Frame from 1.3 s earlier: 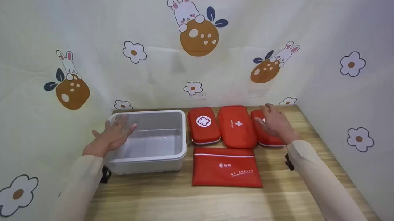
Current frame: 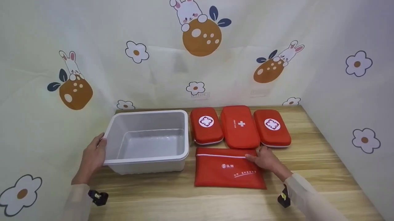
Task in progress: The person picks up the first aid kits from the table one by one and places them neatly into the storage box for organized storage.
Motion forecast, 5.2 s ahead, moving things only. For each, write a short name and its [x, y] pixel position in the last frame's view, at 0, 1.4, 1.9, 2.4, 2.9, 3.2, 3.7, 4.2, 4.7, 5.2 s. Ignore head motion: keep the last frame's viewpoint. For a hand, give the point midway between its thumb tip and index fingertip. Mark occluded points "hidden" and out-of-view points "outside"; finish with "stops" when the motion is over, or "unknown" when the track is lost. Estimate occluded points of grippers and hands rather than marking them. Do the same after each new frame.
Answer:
flat red zipper pouch: [228, 168] [228, 168] [226, 165] [226, 166] [229, 158] [230, 148] [228, 135] [228, 132] [215, 130] [199, 132]
right hand: [247, 154] [245, 159] [241, 159] [241, 157] [243, 148] [245, 139] [245, 128] [245, 123] [231, 122] [214, 124]

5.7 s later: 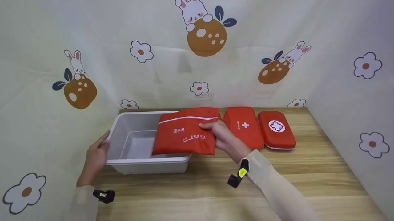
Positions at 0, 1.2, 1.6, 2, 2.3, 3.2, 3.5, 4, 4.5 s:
flat red zipper pouch: [186, 132] [156, 138] [150, 138] [147, 139] [149, 142] [157, 150] stops
right hand: [198, 123] [158, 130] [151, 130] [148, 133] [155, 141] [169, 131] [173, 126] [190, 126] [207, 128]

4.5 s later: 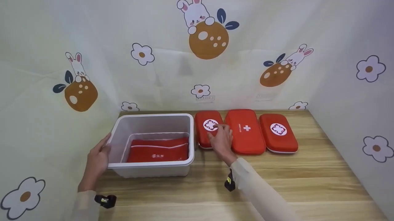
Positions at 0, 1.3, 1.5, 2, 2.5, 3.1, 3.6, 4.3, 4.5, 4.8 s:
red hard case with round emblem: [210, 128] [210, 128] [210, 128] [210, 130] [209, 131] [206, 130] [208, 128] [214, 116] [214, 112] [211, 110]
right hand: [209, 131] [213, 140] [212, 142] [210, 144] [212, 143] [212, 138] [215, 133] [228, 120] [229, 116] [225, 114]

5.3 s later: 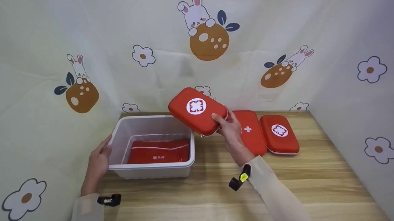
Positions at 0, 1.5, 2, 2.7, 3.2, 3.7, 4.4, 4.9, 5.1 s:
red hard case with round emblem: [197, 110] [153, 137] [150, 141] [149, 145] [150, 146] [153, 149] stops
right hand: [217, 111] [173, 129] [166, 132] [164, 136] [166, 142] [167, 139] [182, 131] [204, 135] [213, 135]

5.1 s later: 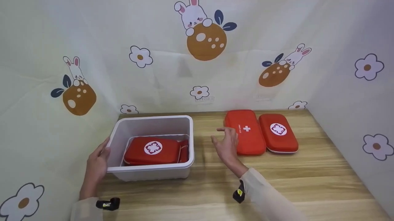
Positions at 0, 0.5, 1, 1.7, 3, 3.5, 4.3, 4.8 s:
red first aid bag with white cross: [245, 132] [245, 132] [245, 132] [244, 132] [236, 135] [234, 132] [234, 135] [231, 133]
right hand: [212, 135] [234, 137] [247, 140] [249, 148] [248, 152] [249, 144] [253, 149] [252, 145]

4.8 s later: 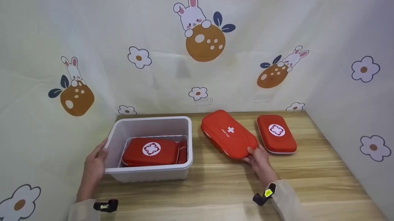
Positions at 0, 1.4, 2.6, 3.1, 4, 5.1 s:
red first aid bag with white cross: [230, 134] [212, 116] [162, 135] [155, 142] [152, 142] [153, 147]
right hand: [250, 146] [238, 126] [193, 130] [182, 131] [179, 132] [182, 135]

